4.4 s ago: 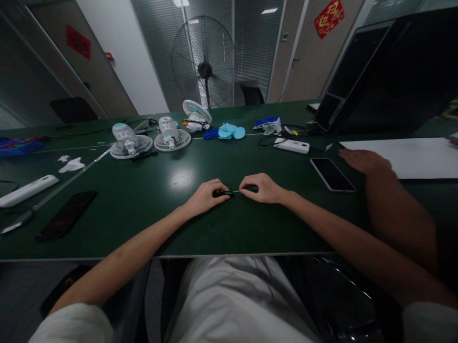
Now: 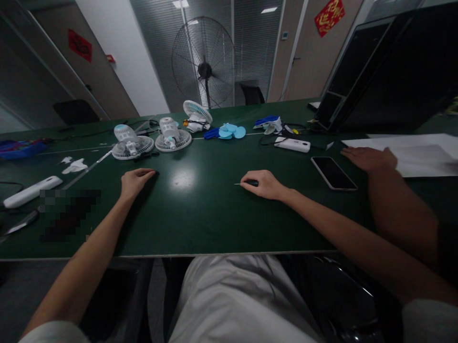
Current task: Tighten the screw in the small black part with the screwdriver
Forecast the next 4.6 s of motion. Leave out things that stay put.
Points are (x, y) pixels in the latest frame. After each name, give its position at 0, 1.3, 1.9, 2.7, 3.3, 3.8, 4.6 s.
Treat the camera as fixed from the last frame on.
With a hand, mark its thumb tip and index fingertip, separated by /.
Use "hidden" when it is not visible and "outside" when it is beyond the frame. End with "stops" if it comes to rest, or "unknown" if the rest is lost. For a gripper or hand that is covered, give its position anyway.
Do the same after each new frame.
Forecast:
small black-handled screwdriver: (249, 182) (245, 190) (235, 190) (237, 185) stops
small black part: (154, 174) (215, 191) (215, 191) (217, 192) (217, 200) (170, 173) (169, 174)
left hand: (155, 173)/(153, 172) (218, 195)/(220, 191) (218, 195)/(219, 192) (218, 195)/(220, 192) (219, 206)/(223, 202) (172, 173)/(170, 172) (166, 178)/(165, 178)
right hand: (243, 186)/(241, 185) (239, 193)/(238, 193) (230, 194)/(228, 191) (231, 189)/(228, 187) (232, 188)/(230, 186) stops

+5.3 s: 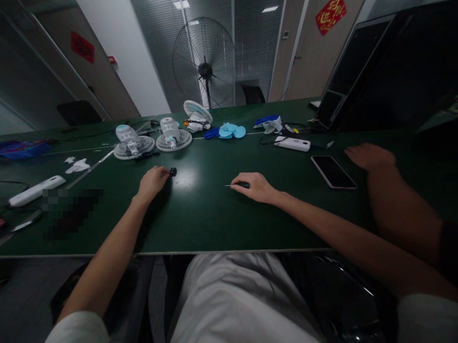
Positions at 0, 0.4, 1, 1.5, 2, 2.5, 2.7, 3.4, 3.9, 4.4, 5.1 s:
left hand: (169, 175)/(169, 175) (167, 169)/(167, 167) (178, 171)/(180, 169) (173, 172)/(176, 171) (166, 166)/(168, 165) (163, 166)/(163, 162) (164, 166)/(163, 162) (171, 169)/(170, 168) (170, 170)/(167, 168) stops

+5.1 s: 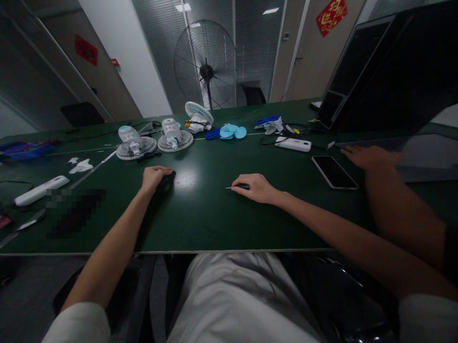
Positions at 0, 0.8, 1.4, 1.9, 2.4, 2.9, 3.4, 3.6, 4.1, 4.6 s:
small black-handled screwdriver: (240, 187) (241, 188) (239, 189) (243, 181) (245, 183) (246, 181) (247, 177) stops
small black part: (172, 174) (219, 191) (220, 191) (220, 189) (227, 181) (229, 178) (229, 178) (230, 179) (230, 182) (230, 184)
left hand: (172, 173)/(170, 171) (221, 195)/(223, 190) (221, 195)/(223, 187) (220, 193)/(223, 183) (226, 190)/(231, 175) (214, 184)/(219, 186) (218, 175)/(223, 171) (224, 176)/(228, 170) (222, 178)/(229, 174) (224, 179)/(230, 174)
right hand: (234, 190)/(232, 188) (235, 192)/(232, 190) (234, 192)/(232, 191) (237, 183)/(235, 182) (240, 182)/(238, 184) (242, 181)/(238, 182) (243, 178)/(240, 179) stops

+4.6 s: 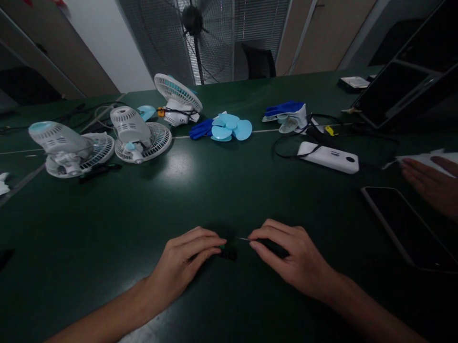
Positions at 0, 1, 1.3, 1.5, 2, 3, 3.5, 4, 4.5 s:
small black-handled screwdriver: (263, 243) (261, 245) (261, 245) (261, 245) (260, 246) (256, 251) (263, 241) (270, 235) (270, 235)
small black part: (228, 254) (226, 254) (226, 253) (227, 253) (228, 252) (224, 245) (227, 246) (179, 221) (173, 215)
left hand: (215, 250)/(228, 243) (227, 258)/(233, 254) (227, 257)/(232, 253) (226, 257)/(231, 250) (223, 252)/(230, 247) (224, 251)/(228, 243) (225, 253)/(231, 245) (174, 230)/(182, 219) (163, 221)/(173, 208)
right hand: (255, 245)/(249, 243) (253, 246)/(247, 243) (254, 246)/(247, 244) (254, 247)/(247, 244) (253, 248)/(247, 246) (248, 251)/(240, 247) (251, 243)/(243, 238) (259, 235)/(250, 232) (260, 236)/(250, 232)

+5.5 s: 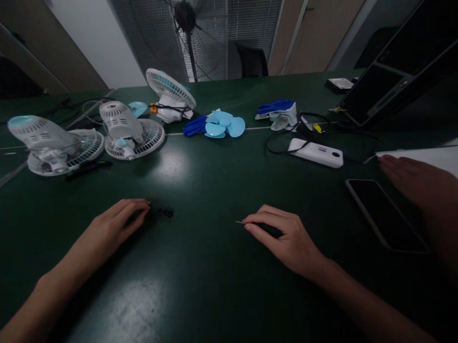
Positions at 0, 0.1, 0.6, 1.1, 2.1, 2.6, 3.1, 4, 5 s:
small black part: (165, 212) (165, 212) (166, 213) (147, 203) (143, 202) (144, 201) (144, 201) (142, 201) (142, 196)
left hand: (148, 218)/(151, 210) (149, 215)/(150, 206) (159, 214)/(161, 208) (141, 211)/(145, 202) (136, 204)/(139, 193) (140, 206)/(139, 195) unknown

